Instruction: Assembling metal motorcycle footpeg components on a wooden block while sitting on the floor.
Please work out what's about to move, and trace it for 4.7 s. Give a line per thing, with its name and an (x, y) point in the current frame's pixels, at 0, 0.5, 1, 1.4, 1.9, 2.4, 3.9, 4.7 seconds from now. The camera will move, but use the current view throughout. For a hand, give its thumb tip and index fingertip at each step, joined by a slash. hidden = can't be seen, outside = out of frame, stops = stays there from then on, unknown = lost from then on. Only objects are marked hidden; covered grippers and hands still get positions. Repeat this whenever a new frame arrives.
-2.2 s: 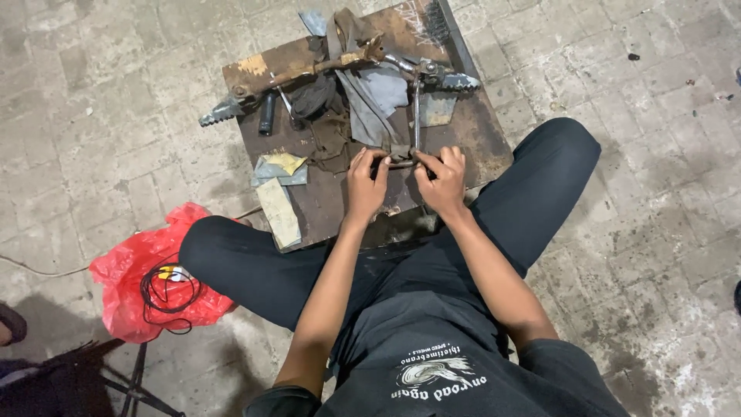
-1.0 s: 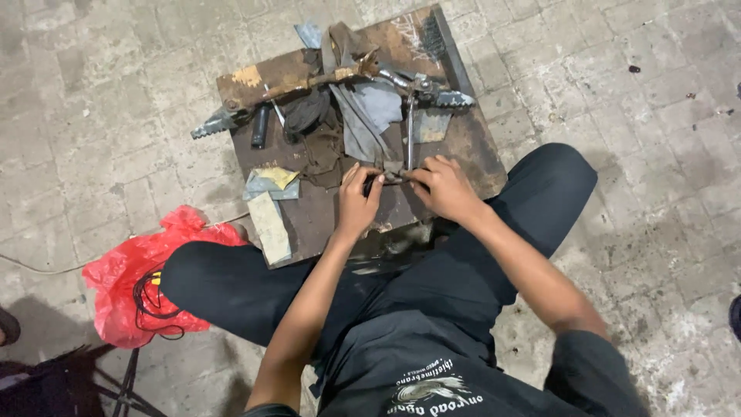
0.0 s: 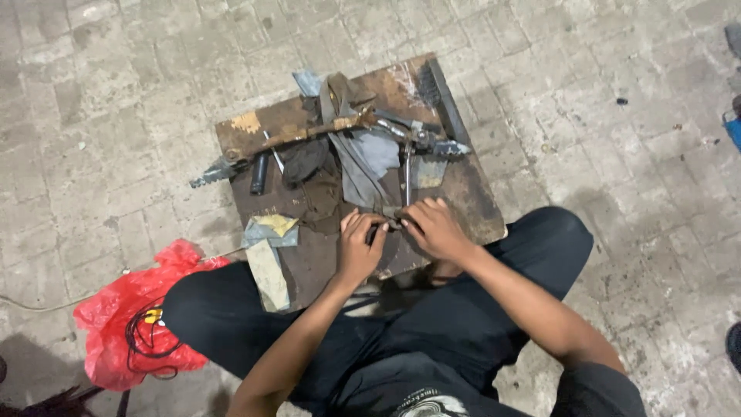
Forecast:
bent chrome metal lever: (408, 195) (409, 198) (410, 206) (409, 209) stops
left hand: (385, 224)/(387, 223) (387, 228)/(387, 227) (387, 237)/(385, 235) stops
right hand: (406, 223)/(404, 215) (402, 225)/(401, 219) (404, 233)/(402, 226) (404, 235)/(403, 229) (400, 235)/(402, 230) (400, 235)/(402, 230) (402, 233)/(403, 228) (408, 244)/(399, 235)

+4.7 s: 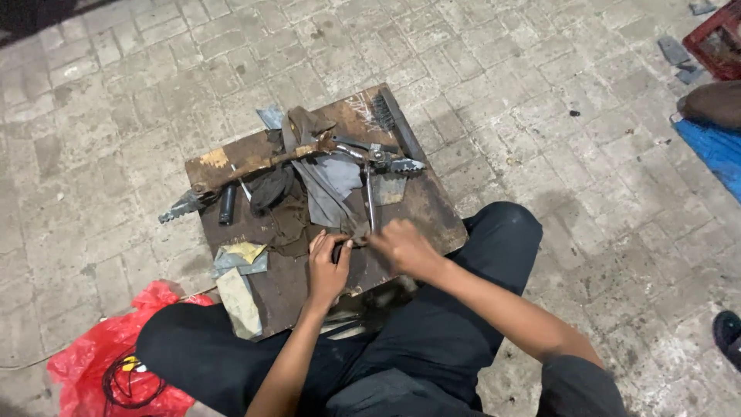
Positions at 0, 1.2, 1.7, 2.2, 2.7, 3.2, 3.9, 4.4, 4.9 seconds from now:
bent chrome metal lever: (373, 214) (381, 208) stops
left hand: (348, 239)/(350, 238) (357, 237)/(358, 235) stops
right hand: (379, 248)/(370, 240) (385, 240)/(376, 229) (389, 240)/(384, 234) stops

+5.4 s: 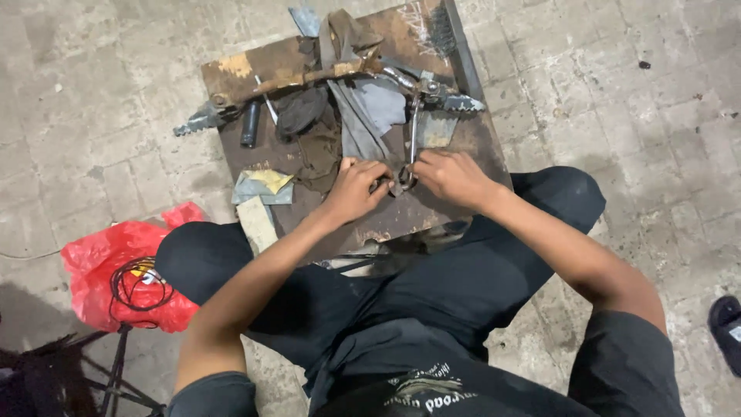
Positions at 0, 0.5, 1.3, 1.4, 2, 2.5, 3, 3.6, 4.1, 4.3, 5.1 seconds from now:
left hand: (389, 183)/(390, 179) (389, 172)/(388, 174) (387, 179)/(387, 178) (388, 178)/(388, 178) (397, 190)/(386, 180) (393, 185)/(380, 190) (381, 165)/(383, 165) (384, 175)/(385, 176) stops
right hand: (418, 171)/(424, 173) (411, 170)/(418, 169) (415, 182)/(419, 180) (416, 175)/(422, 175) (411, 188)/(413, 187) (418, 179)/(422, 183) (425, 166)/(421, 168) (421, 180)/(414, 179) (417, 176)/(413, 173) (412, 191)/(409, 193) (414, 193)/(409, 193)

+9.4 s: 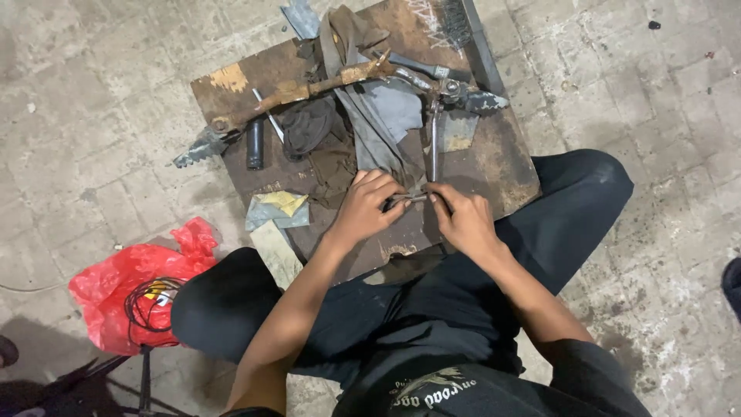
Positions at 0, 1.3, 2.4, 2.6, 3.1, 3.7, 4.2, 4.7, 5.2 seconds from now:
bent chrome metal lever: (434, 160) (438, 155) (444, 159) (435, 145) (431, 126) (438, 134) stops
left hand: (407, 200)/(404, 195) (415, 205)/(410, 197) (419, 208)/(413, 195) (415, 195)/(408, 183) (412, 177)/(407, 167) (416, 183)/(411, 174) (414, 184)/(409, 176) (413, 186)/(407, 177) (410, 187)/(402, 176)
right hand: (437, 197)/(428, 190) (442, 189)/(444, 187) (444, 189)/(443, 186) (439, 183)/(440, 183) (453, 178)/(442, 174) (450, 175)/(437, 165) (440, 176)/(438, 173) (439, 183)/(435, 181) (436, 182)/(436, 180)

